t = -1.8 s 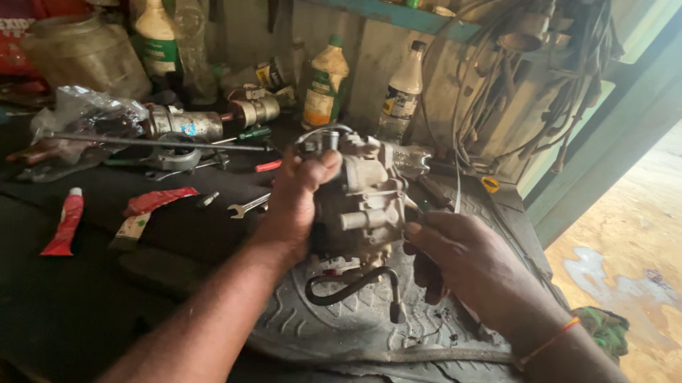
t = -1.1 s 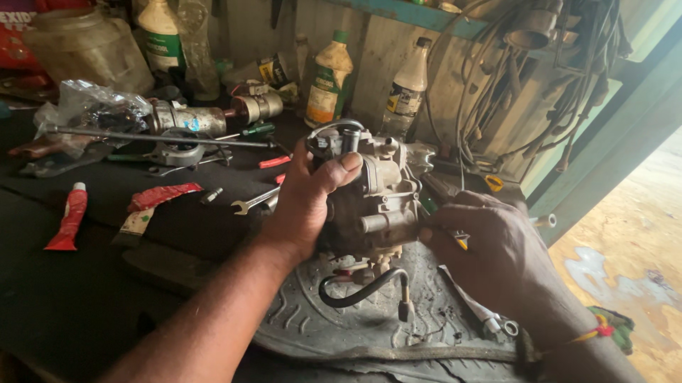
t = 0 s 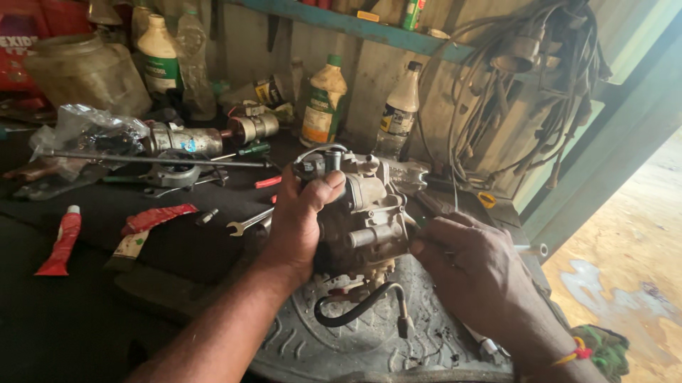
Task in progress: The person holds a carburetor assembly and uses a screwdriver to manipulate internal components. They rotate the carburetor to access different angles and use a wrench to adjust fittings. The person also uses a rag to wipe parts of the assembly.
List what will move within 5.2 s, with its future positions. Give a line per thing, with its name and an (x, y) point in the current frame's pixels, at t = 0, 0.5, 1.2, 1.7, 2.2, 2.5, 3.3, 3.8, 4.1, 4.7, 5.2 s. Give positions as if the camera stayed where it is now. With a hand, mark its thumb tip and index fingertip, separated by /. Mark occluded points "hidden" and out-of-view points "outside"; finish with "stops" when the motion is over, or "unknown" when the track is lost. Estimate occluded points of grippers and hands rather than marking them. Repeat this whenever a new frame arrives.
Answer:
silver ring wrench: (474, 239) (466, 254) (469, 230) (444, 209) (444, 252) (457, 252) (452, 193) (468, 237) (438, 185) (448, 270) (436, 191)
left hand: (332, 180)/(325, 163) (330, 183)/(325, 164) (352, 189)/(342, 159) (357, 193)/(344, 160) (350, 194)/(341, 163) (348, 194)/(339, 159) (344, 190)/(339, 160) (352, 195)/(345, 161) stops
right hand: (417, 248)/(424, 243) (406, 248)/(427, 255) (420, 239)/(420, 222) (388, 236)/(394, 224) (398, 238)/(419, 234) (423, 239)/(418, 244) (405, 211)/(412, 189) (428, 241)/(430, 232) (412, 211)/(414, 202) (418, 254)/(419, 262) (404, 220)/(408, 196)

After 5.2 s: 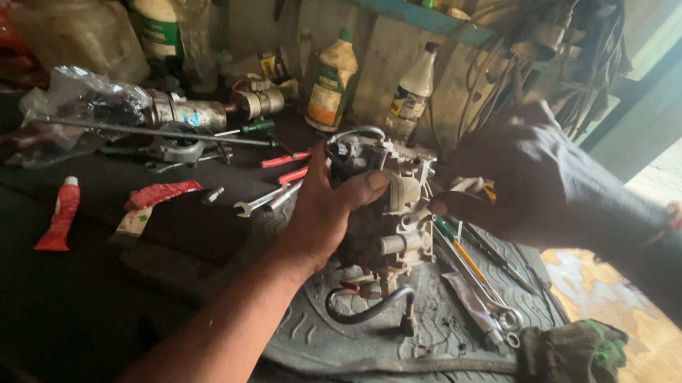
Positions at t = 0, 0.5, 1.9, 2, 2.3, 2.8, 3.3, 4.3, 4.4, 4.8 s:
silver ring wrench: (469, 181) (476, 190) (470, 250) (478, 245) (481, 207) (464, 173) (478, 216) (466, 186) (467, 189) (475, 211)
right hand: (433, 209)/(437, 184) (432, 213)/(445, 190) (439, 238)/(453, 239) (446, 236)/(460, 239) (440, 225)/(465, 211) (423, 199)/(448, 187) (426, 222)/(455, 217) (427, 218)/(442, 182) (427, 217)/(447, 179) (435, 221)/(448, 199)

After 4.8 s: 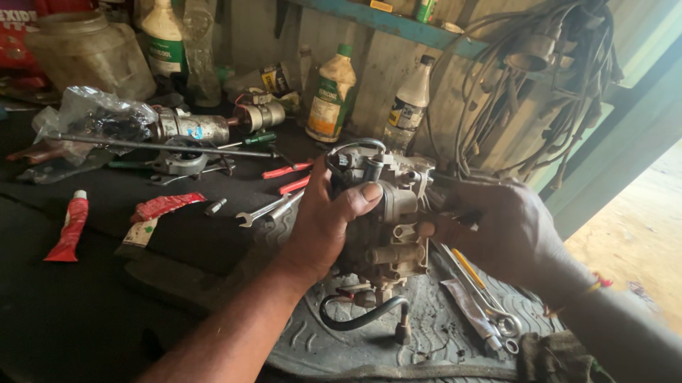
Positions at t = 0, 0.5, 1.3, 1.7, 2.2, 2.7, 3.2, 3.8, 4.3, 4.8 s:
silver ring wrench: (467, 218) (477, 218) (448, 183) (461, 189) (463, 197) (459, 200) (495, 203) (478, 231) (479, 225) (475, 268)
right hand: (429, 229)/(441, 208) (428, 233)/(434, 194) (426, 220)/(443, 182) (427, 229)/(449, 191) (419, 234)/(446, 205) (418, 237)/(431, 213) (444, 224)/(443, 214) (430, 233)/(439, 220) (431, 233)/(440, 218) (447, 230)/(434, 240)

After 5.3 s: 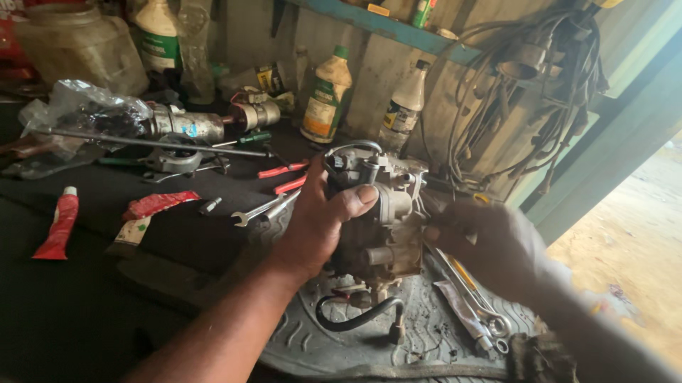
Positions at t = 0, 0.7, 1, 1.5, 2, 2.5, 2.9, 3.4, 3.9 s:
silver ring wrench: (471, 236) (469, 242) (469, 248) (466, 268) (466, 256) (478, 220) (464, 279) (468, 231) (495, 271)
right hand: (423, 232)/(437, 226) (428, 233)/(426, 228) (434, 239)/(436, 234) (429, 232)/(419, 239) (424, 231)/(416, 239) (426, 234)/(434, 216) (440, 227)/(437, 238) (422, 232)/(417, 186) (409, 258)/(423, 191)

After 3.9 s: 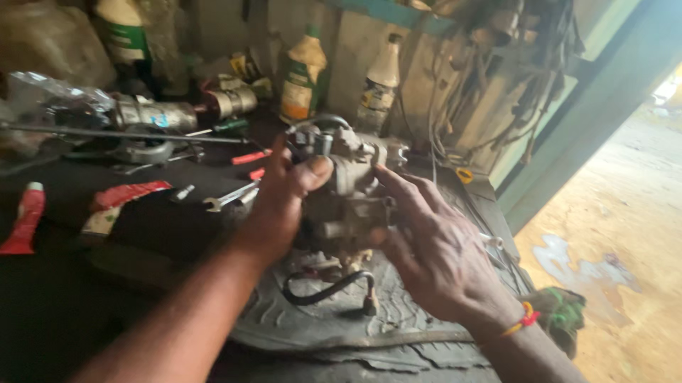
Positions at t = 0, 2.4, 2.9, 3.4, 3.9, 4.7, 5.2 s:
metal carburetor assembly with black hose: (343, 202) (351, 221) (343, 211) (352, 211) (354, 202) (344, 209) (345, 203)
silver ring wrench: (474, 232) (474, 232) (474, 232) (474, 232) (474, 232) (432, 234) (441, 212)
right hand: (374, 234)/(386, 165) (349, 234)/(395, 178) (340, 245)/(396, 170) (343, 251)/(394, 171) (339, 255)/(398, 156) (400, 217)/(402, 201) (398, 203)/(406, 209)

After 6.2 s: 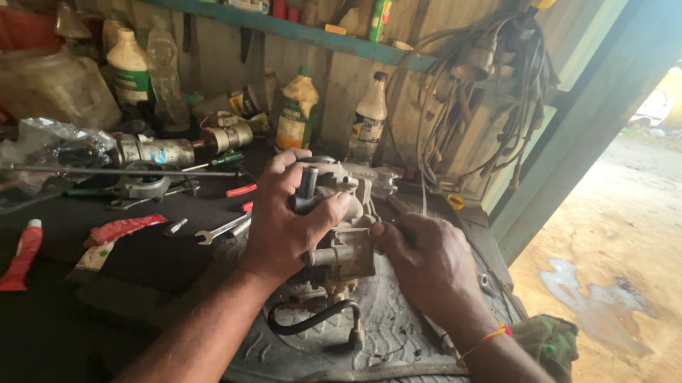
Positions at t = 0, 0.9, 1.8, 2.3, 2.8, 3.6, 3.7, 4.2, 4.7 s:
metal carburetor assembly with black hose: (335, 236) (346, 232) (347, 240) (352, 233) (344, 237) (367, 256) (365, 250) (361, 254) (361, 257)
silver ring wrench: (429, 255) (442, 227) (438, 243) (431, 240) (449, 242) (488, 246) (515, 251) (471, 291) (471, 295)
left hand: (343, 205)/(334, 178) (370, 207)/(348, 175) (370, 204)/(355, 195) (370, 192)/(358, 180) (356, 201)/(347, 185) (377, 216)/(355, 194) (372, 213)/(351, 194) (377, 214)/(350, 184) (379, 215)/(349, 183)
right hand: (379, 228)/(397, 241) (390, 235)/(399, 217) (392, 234)/(418, 249) (391, 227)/(408, 234) (403, 239)/(418, 228) (436, 242)/(449, 243) (443, 249)/(459, 254) (398, 294)/(415, 287) (398, 294)/(421, 293)

